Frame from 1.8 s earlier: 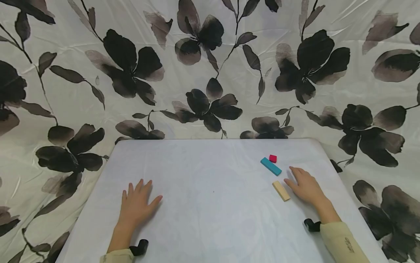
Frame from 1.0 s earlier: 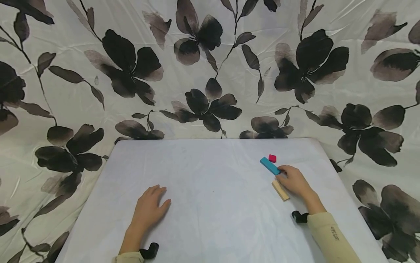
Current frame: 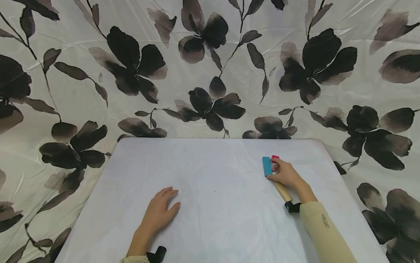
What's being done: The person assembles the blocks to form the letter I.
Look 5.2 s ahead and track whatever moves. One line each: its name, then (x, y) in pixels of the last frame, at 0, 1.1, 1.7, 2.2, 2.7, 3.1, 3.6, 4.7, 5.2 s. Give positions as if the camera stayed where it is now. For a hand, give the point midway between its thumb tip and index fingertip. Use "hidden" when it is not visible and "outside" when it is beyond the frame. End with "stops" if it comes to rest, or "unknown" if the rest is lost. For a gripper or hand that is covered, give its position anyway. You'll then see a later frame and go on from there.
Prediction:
blue rectangular block: (267, 166) (266, 166) (262, 164) (253, 163) (243, 163) (236, 164) (230, 166) (221, 170) (221, 170)
left hand: (173, 196) (180, 194) (187, 192) (191, 191) (194, 190) (195, 188) (195, 186) (197, 181) (196, 180)
right hand: (261, 167) (258, 165) (254, 164) (245, 163) (236, 163) (229, 163) (224, 166) (214, 169) (214, 169)

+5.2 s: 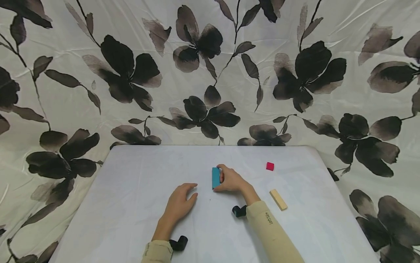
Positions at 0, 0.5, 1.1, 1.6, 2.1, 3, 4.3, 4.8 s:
left hand: (191, 188) (192, 188) (193, 187) (194, 186) (196, 184) (202, 181) (208, 176) (208, 176)

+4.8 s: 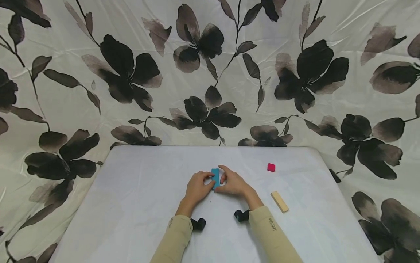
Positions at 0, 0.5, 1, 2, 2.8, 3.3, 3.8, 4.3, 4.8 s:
natural wood rectangular block: (280, 202) (280, 202) (280, 202) (280, 202) (280, 202) (278, 198) (276, 199) (275, 199) (267, 197)
right hand: (210, 177) (215, 177) (232, 173) (266, 182) (276, 194) (272, 195) (269, 198) (267, 198) (260, 197)

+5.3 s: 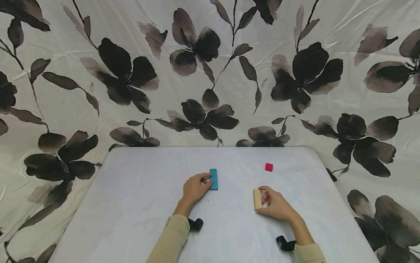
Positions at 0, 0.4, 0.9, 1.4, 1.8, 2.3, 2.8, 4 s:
natural wood rectangular block: (258, 199) (252, 199) (245, 200) (237, 200) (232, 201) (226, 200) (221, 199) (216, 200)

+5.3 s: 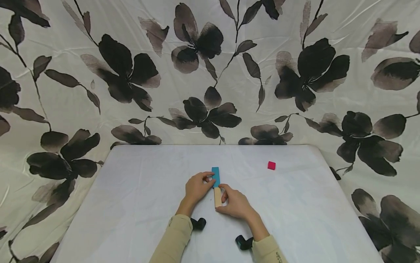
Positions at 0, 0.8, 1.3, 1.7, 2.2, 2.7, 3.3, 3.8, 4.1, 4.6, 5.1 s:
left hand: (209, 176) (208, 176) (209, 176) (209, 176) (209, 178) (210, 182) (210, 185) stops
right hand: (211, 196) (210, 197) (210, 197) (210, 198) (212, 195) (212, 195) (213, 195) (213, 195) (212, 194) (215, 188) (227, 177)

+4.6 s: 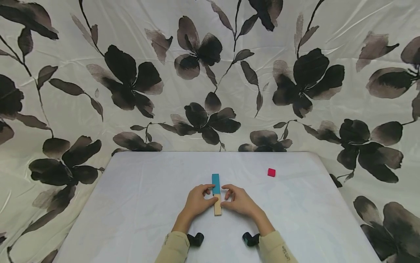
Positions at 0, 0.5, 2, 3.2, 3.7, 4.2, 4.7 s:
small red cube: (271, 172) (271, 172) (272, 173) (271, 173) (271, 172) (267, 169) (259, 166)
right hand: (215, 194) (227, 182) (265, 171) (266, 172) (266, 171) (262, 169) (254, 166)

